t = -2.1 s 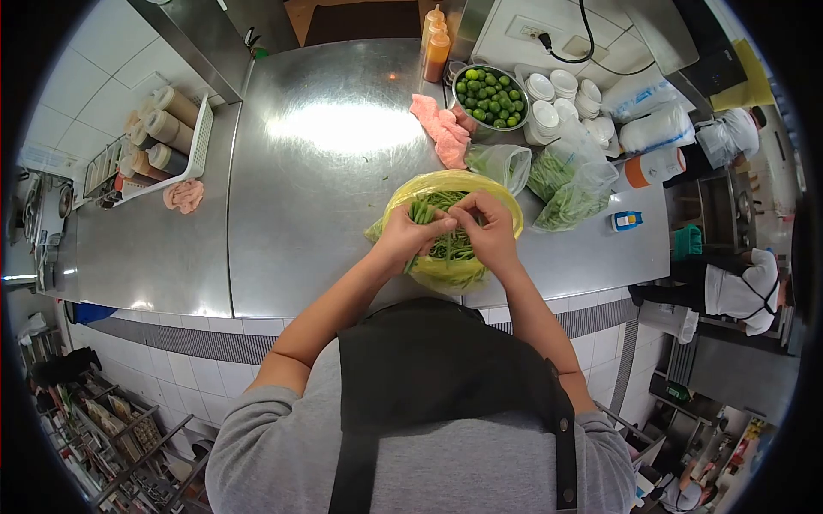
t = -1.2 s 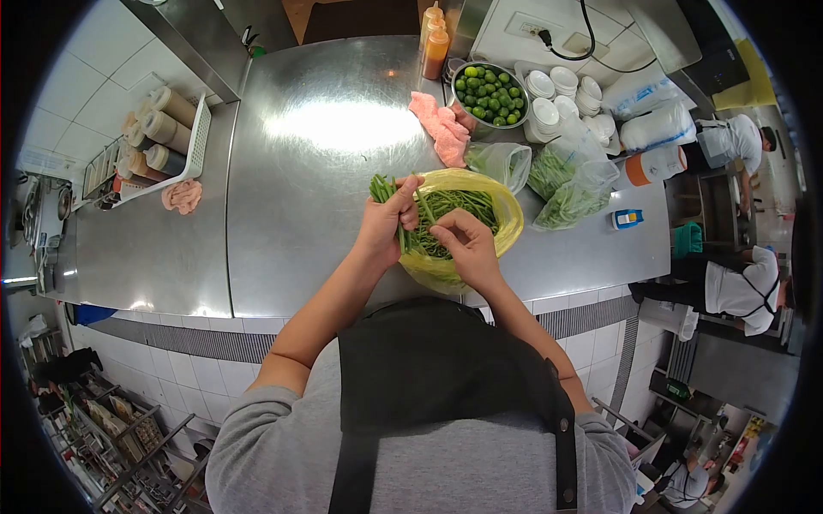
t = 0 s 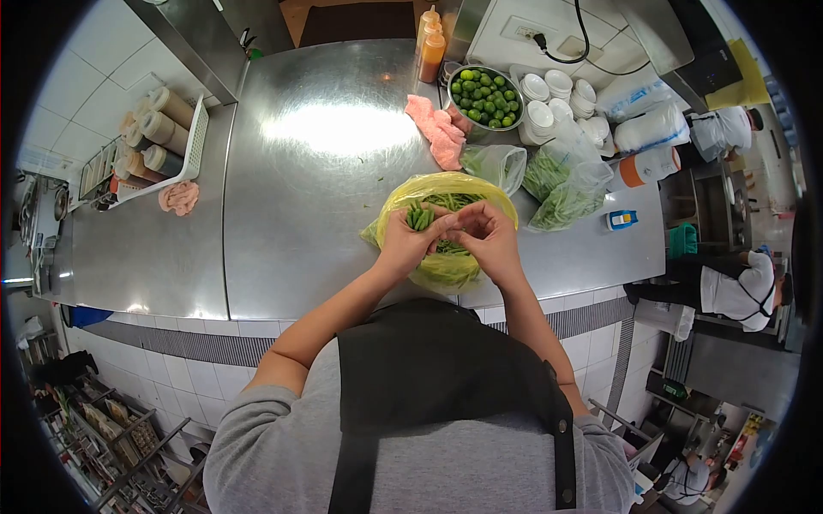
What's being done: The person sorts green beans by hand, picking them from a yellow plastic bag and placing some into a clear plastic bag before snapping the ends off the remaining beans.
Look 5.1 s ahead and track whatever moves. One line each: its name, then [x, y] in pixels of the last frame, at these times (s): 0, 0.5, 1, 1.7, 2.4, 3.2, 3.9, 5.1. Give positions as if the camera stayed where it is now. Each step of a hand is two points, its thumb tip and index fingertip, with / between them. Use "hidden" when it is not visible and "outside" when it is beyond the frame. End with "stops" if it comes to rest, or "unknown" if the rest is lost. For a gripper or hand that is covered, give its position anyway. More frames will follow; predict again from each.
bunch of green beans: [419, 221] [425, 226] [387, 206] [394, 217] [436, 231] [402, 213] [407, 224] [409, 222]
left hand: [453, 218]/[454, 219] [450, 232]/[444, 233] [407, 181]/[413, 183] [401, 186]/[410, 194] [451, 232]/[449, 223] [424, 195]/[428, 198] [420, 204]/[425, 209] [441, 219]/[443, 215]
right hand: [450, 233]/[458, 214] [462, 209]/[468, 208] [451, 223]/[439, 230] [458, 214]/[468, 213] [468, 232]/[472, 232] [438, 232]/[441, 229] [446, 227]/[450, 229] [446, 221]/[444, 204]

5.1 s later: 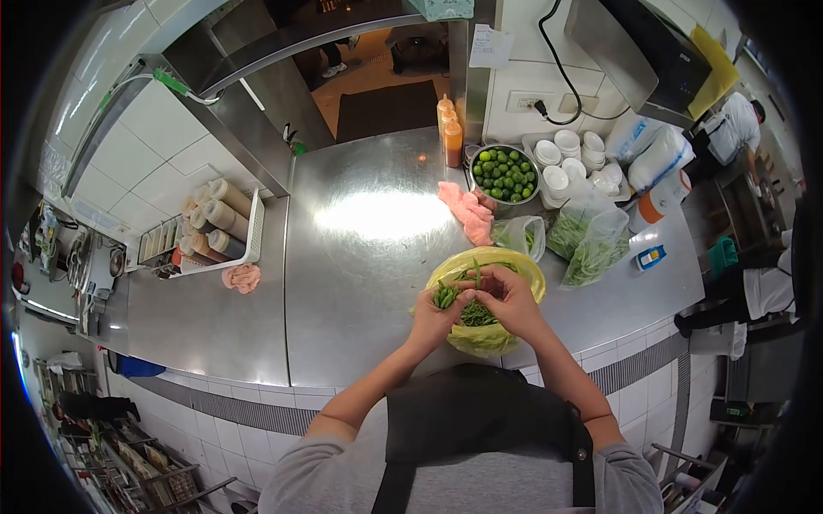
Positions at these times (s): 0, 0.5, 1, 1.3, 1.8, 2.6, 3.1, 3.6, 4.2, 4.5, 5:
bunch of green beans: [445, 297] [453, 301] [462, 306] [446, 295] [426, 280] [444, 298] [470, 300] [453, 291] [430, 279] stops
left hand: [471, 291]/[473, 287] [479, 303]/[477, 305] [485, 316]/[478, 318] [467, 291]/[467, 294] [443, 265]/[447, 269] [461, 278]/[469, 274] [482, 305]/[480, 290] [475, 284]/[477, 289] [447, 265]/[455, 269] [444, 263]/[451, 269] [442, 261]/[448, 267]
right hand: [476, 293]/[473, 278] [482, 296]/[481, 289] [494, 280]/[496, 279] [491, 289]/[496, 290] [475, 292]/[468, 300] [503, 272]/[506, 271] [496, 288]/[497, 285] [489, 289]/[491, 293] [479, 293]/[483, 296] [476, 288]/[479, 287] [463, 327]/[459, 324]

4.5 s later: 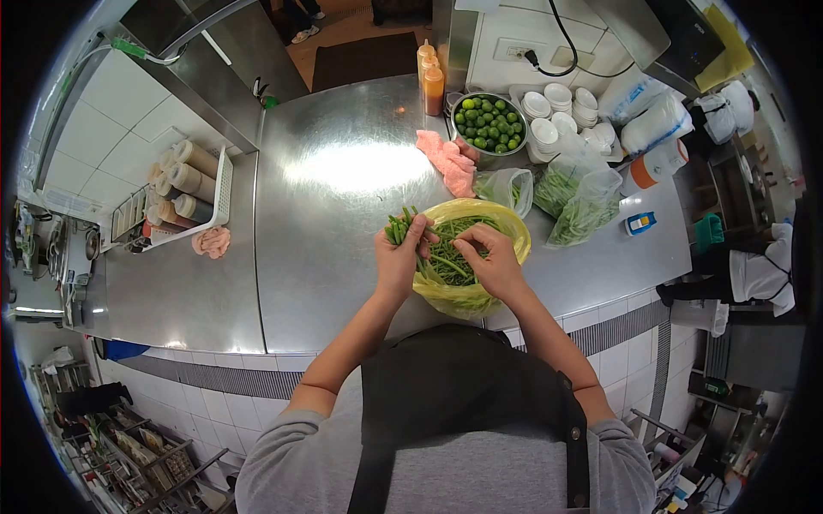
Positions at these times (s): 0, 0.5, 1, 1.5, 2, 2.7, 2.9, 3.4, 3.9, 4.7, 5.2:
bunch of green beans: [404, 233] [404, 231] [425, 260] [433, 251] [430, 244] [393, 231] [393, 236] [438, 249] [431, 246] [398, 233] [406, 248]
left hand: [422, 217]/[430, 224] [420, 215]/[426, 222] [441, 241]/[449, 239] [460, 255]/[457, 246] [453, 242]/[445, 239] [409, 213]/[406, 215] [401, 212]/[401, 217] [457, 257]/[453, 249] [456, 248]/[454, 242] [417, 214]/[414, 216] [427, 225]/[416, 238]
right hand: [458, 245]/[461, 244] [443, 290]/[439, 287] [493, 240]/[488, 228] [462, 237]/[457, 229] [470, 228]/[470, 234] [443, 268]/[440, 269] [454, 257]/[458, 260] [470, 251]/[474, 249] [477, 238]/[480, 248] [480, 253]/[478, 254] [456, 242]/[450, 237]

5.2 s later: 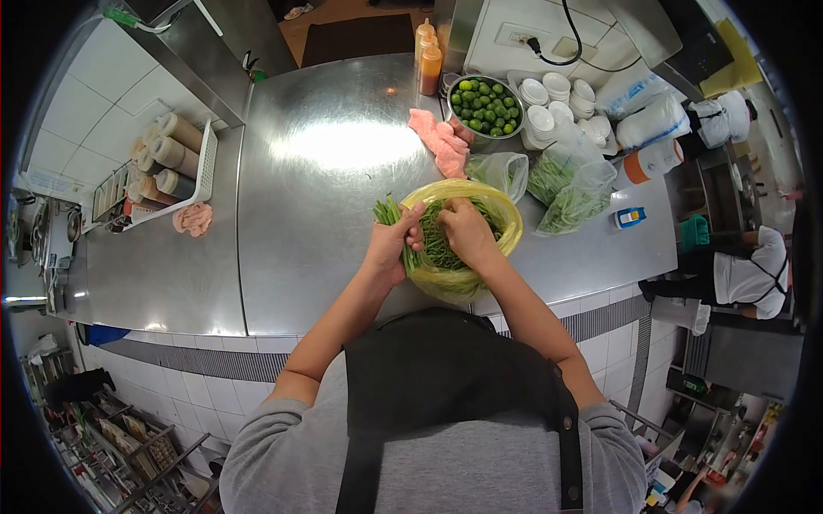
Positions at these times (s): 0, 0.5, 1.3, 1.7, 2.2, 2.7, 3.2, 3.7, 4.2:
bunch of green beans: [397, 227] [424, 223] [401, 222] [404, 230] [424, 253] [406, 235] [419, 231] [420, 236] [393, 213]
left hand: [421, 204]/[407, 218] [450, 231]/[444, 228] [416, 200]/[417, 197] [425, 215]/[422, 215] [445, 244]/[448, 238] [429, 223]/[427, 224] [447, 232]/[446, 229] [451, 236]/[449, 233] [408, 191]/[412, 186]
right hand: [447, 224]/[441, 218] [459, 215]/[457, 214] [436, 240]/[435, 237] [433, 256]/[435, 253] [471, 208]/[463, 199] [464, 231]/[466, 223] [451, 242]/[448, 238] [466, 220]/[470, 222] [447, 237]/[440, 236]

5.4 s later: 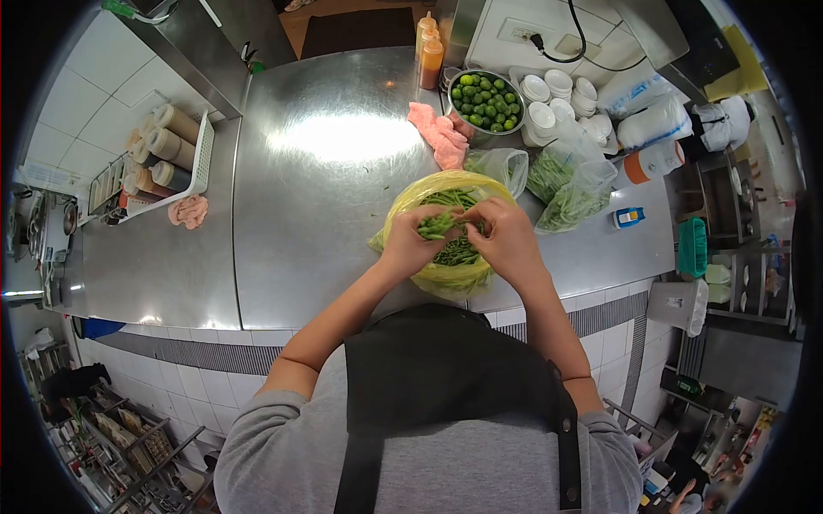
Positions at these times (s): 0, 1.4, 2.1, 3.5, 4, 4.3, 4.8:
bunch of green beans: [435, 227] [402, 217] [421, 235] [391, 208] [386, 209] [402, 221] [427, 223]
left hand: [458, 226]/[458, 217] [425, 201]/[421, 198] [443, 224]/[438, 224] [413, 189]/[412, 185] [393, 194]/[398, 190] [423, 207]/[414, 209] [449, 229]/[446, 219]
right hand: [474, 227]/[474, 222] [439, 261]/[439, 251] [458, 195]/[461, 188] [432, 236]/[436, 233] [455, 227]/[451, 215] [460, 212]/[464, 207] [464, 223]/[462, 217]

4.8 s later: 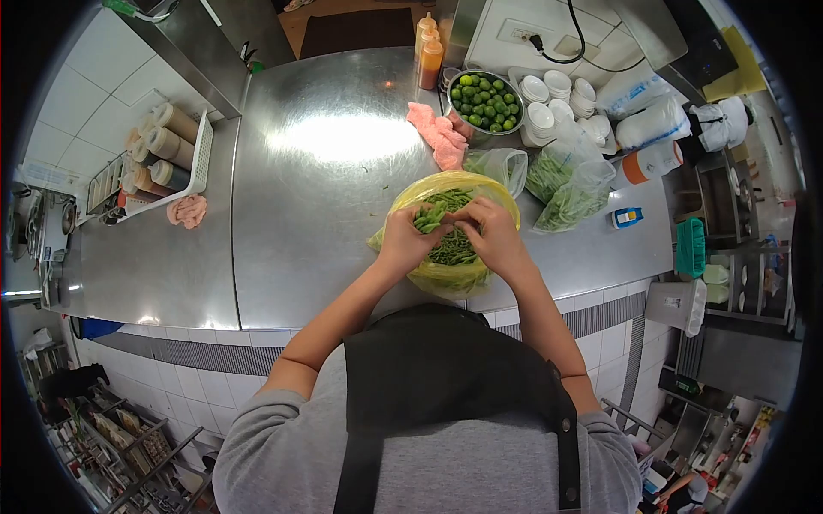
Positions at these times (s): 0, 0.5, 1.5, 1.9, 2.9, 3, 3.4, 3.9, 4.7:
bunch of green beans: [427, 222] [424, 222] [407, 219] [421, 235] [425, 223] [426, 223] [425, 218] [388, 202] [375, 197]
left hand: [448, 228]/[446, 219] [448, 229]/[445, 222] [419, 206]/[423, 201] [445, 224]/[441, 222] [455, 231]/[450, 226] [456, 233]/[451, 226] [449, 232]/[444, 227] [411, 187]/[409, 188] [387, 172]/[388, 170]
right hand: [464, 222]/[461, 216] [468, 211]/[468, 218] [465, 226]/[466, 223] [481, 216]/[482, 210] [456, 226]/[461, 225] [465, 217]/[469, 217] [457, 218]/[459, 216] [456, 220]/[462, 218] [443, 223]/[451, 225]

